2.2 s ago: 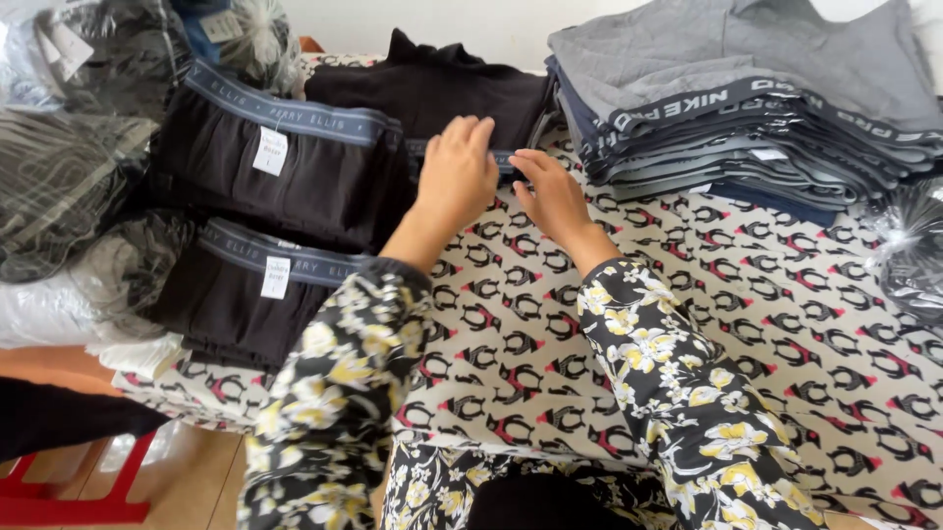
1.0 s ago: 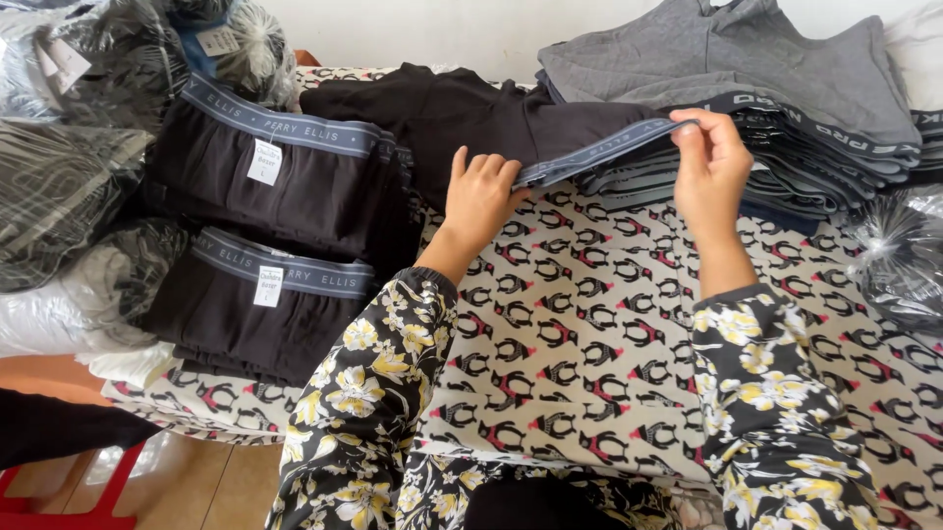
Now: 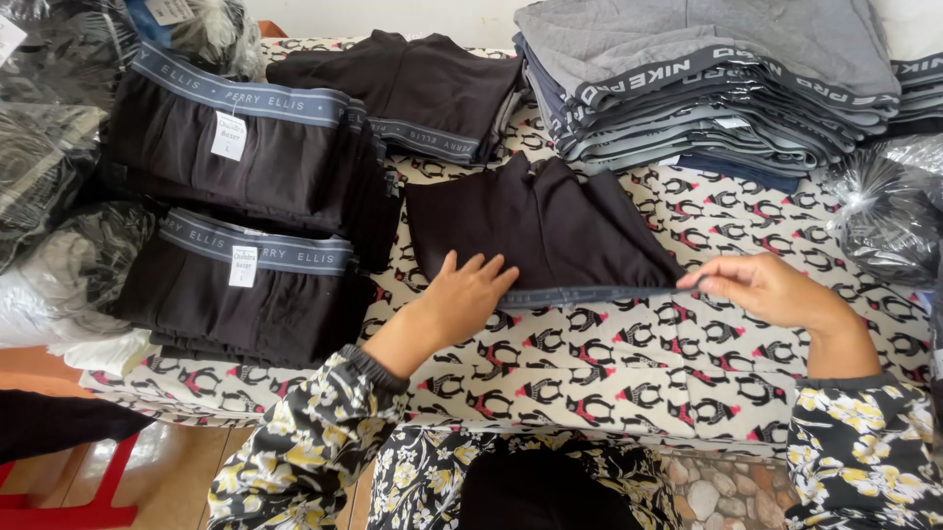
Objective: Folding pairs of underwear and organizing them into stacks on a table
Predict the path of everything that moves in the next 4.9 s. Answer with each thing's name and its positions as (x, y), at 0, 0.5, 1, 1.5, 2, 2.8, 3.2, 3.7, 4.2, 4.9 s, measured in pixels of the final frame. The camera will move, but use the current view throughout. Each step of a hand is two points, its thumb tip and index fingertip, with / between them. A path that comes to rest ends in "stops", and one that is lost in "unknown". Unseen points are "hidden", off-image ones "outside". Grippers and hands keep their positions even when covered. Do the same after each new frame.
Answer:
black boxer briefs with blue waistband: (538, 238) (545, 271) (550, 272) stops
left hand: (481, 293)/(517, 265) (527, 368)/(518, 308) (587, 378)/(601, 333) (584, 366)/(603, 331) (584, 363)/(601, 333) (586, 368)/(592, 350) (590, 366)/(591, 350) (567, 269)/(579, 253) (480, 201)/(471, 193) (549, 249)/(547, 223)
right hand: (703, 287)/(681, 287) (677, 293)/(668, 304) (628, 217)/(644, 209) (681, 203)/(706, 195) (671, 380)/(661, 350) (650, 351)/(644, 347) (579, 221)/(569, 209) (571, 228)/(572, 197) stops

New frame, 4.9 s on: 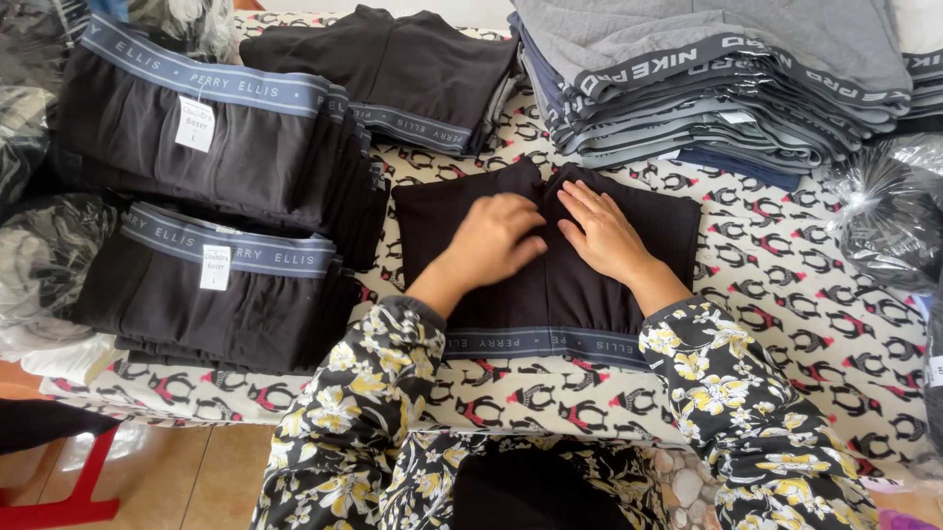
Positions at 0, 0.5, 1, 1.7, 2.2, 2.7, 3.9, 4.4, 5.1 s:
left hand: (538, 244)/(537, 218) (560, 278)/(561, 239) unknown
right hand: (561, 224)/(558, 195) (584, 174)/(584, 159) (571, 171)/(583, 176) (580, 169)/(580, 161) (604, 179)/(613, 174) (662, 210)/(692, 192) (665, 345)/(648, 320) (666, 323)/(653, 289) (601, 300)/(608, 222)

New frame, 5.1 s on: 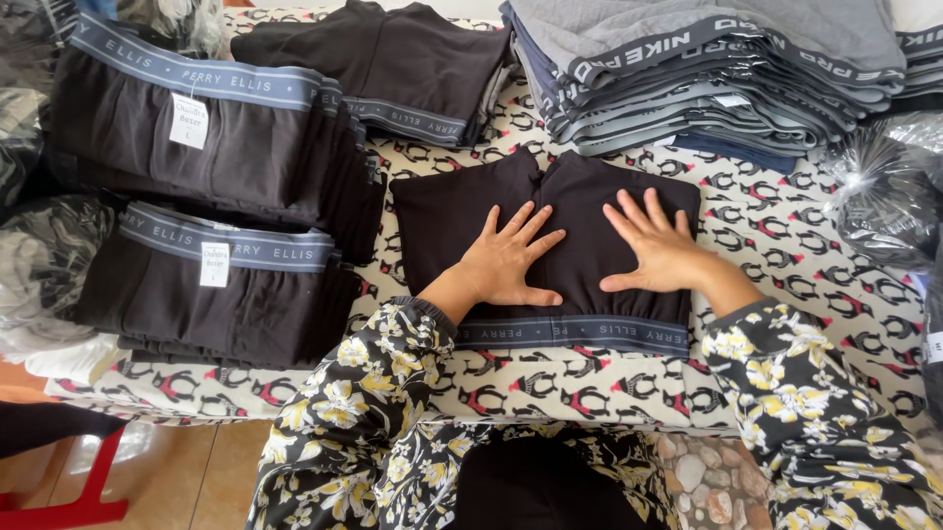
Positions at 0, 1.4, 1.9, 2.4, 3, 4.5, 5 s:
black boxer briefs with blue waistband: (547, 255) (545, 251) (532, 253) (528, 253) (526, 256) (523, 254) (524, 249)
left hand: (560, 303)/(561, 232) (608, 349)/(627, 314) (610, 357)/(622, 322) (615, 340)/(613, 310) (604, 351)/(609, 332) (601, 351)/(611, 338) (598, 353)/(605, 341)
right hand: (600, 289)/(605, 210) (688, 210)/(694, 212) (616, 206)/(616, 178) (636, 192)/(634, 171) (615, 184)/(618, 163) (566, 236)/(575, 196) (560, 260)/(567, 214)

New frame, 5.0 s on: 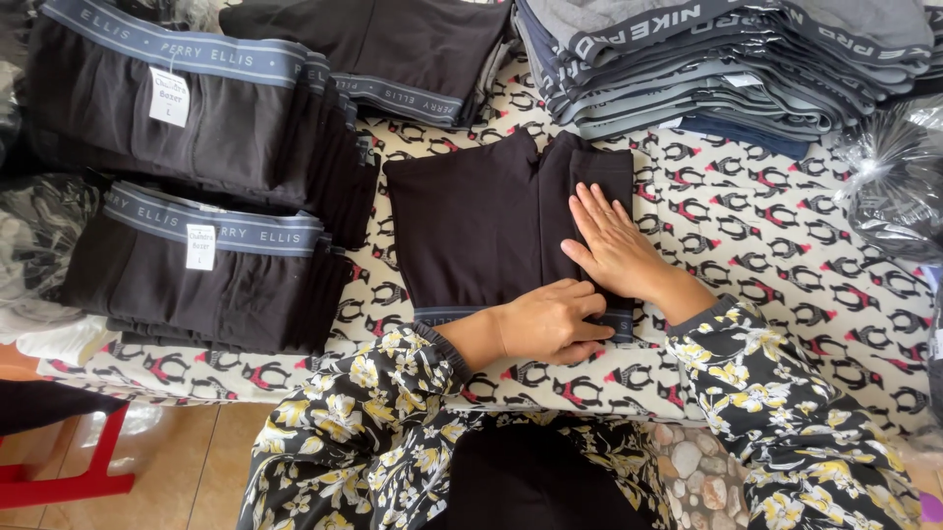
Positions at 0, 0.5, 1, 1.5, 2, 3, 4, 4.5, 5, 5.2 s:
black boxer briefs with blue waistband: (528, 238) (527, 240) (527, 240) (526, 243) (525, 241) (555, 243) stops
left hand: (601, 345)/(609, 333) (575, 315)/(561, 323) (514, 213)/(499, 174) (462, 201)/(450, 171) (407, 207)/(400, 161) (517, 199)/(534, 178) (538, 220)/(520, 177) (530, 165)/(524, 150) (526, 144)/(518, 144) (524, 144)/(516, 142)
right hand: (564, 250)/(572, 203) (588, 335)/(569, 232) (589, 337)/(564, 245) (588, 339)/(554, 257) (548, 328)/(515, 297) (536, 311)/(521, 285) (529, 328)/(516, 326) stops

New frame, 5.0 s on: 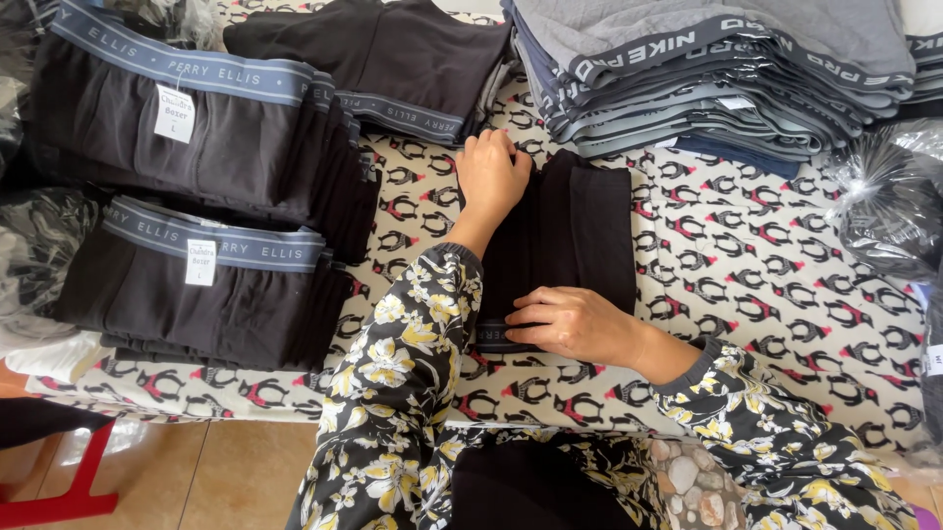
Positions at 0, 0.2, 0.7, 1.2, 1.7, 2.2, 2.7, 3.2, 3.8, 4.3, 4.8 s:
left hand: (517, 157)/(508, 157) (515, 157)/(507, 155) (532, 175)/(513, 165) (547, 258)/(527, 212) (550, 264)/(533, 221) (573, 336)/(604, 324) (575, 349)/(588, 334) stops
right hand: (522, 335)/(515, 336) (522, 335)/(515, 336) (522, 331)/(515, 333) (521, 336)/(510, 335) (586, 246)/(581, 236) (584, 248)/(580, 238) (586, 244)/(580, 234) (609, 180)/(619, 163) (606, 172)/(608, 164) (604, 169)/(604, 159) (561, 227)/(564, 188)

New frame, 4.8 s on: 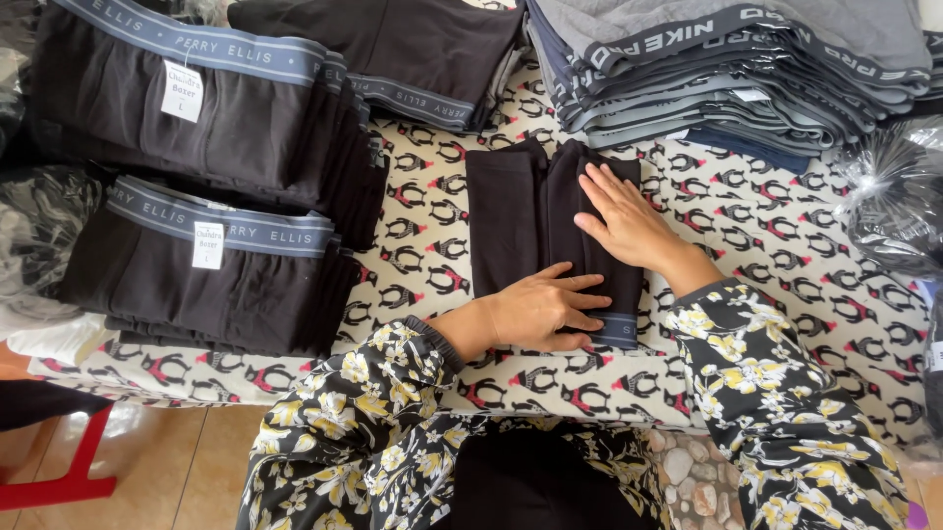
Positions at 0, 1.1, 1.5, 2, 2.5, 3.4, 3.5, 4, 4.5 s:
black boxer briefs with blue waistband: (554, 246) (553, 241) (553, 241) (555, 238) (555, 237) (551, 231) (551, 234) (570, 245) (560, 225)
left hand: (585, 341)/(598, 328) (526, 327)/(523, 305) (510, 348)/(512, 325) (496, 341)/(512, 325) (492, 334)/(508, 324) (485, 305)/(500, 304) (483, 309)/(500, 310) (497, 234)/(512, 235) (488, 184)/(488, 167)
right hand: (577, 222)/(582, 183) (602, 341)/(604, 303) (602, 338)/(618, 329) (614, 359)/(616, 326) (616, 349)/(617, 325) (634, 312)/(611, 307) (638, 319)/(613, 318) (655, 250)/(628, 242) (628, 189)/(624, 175)

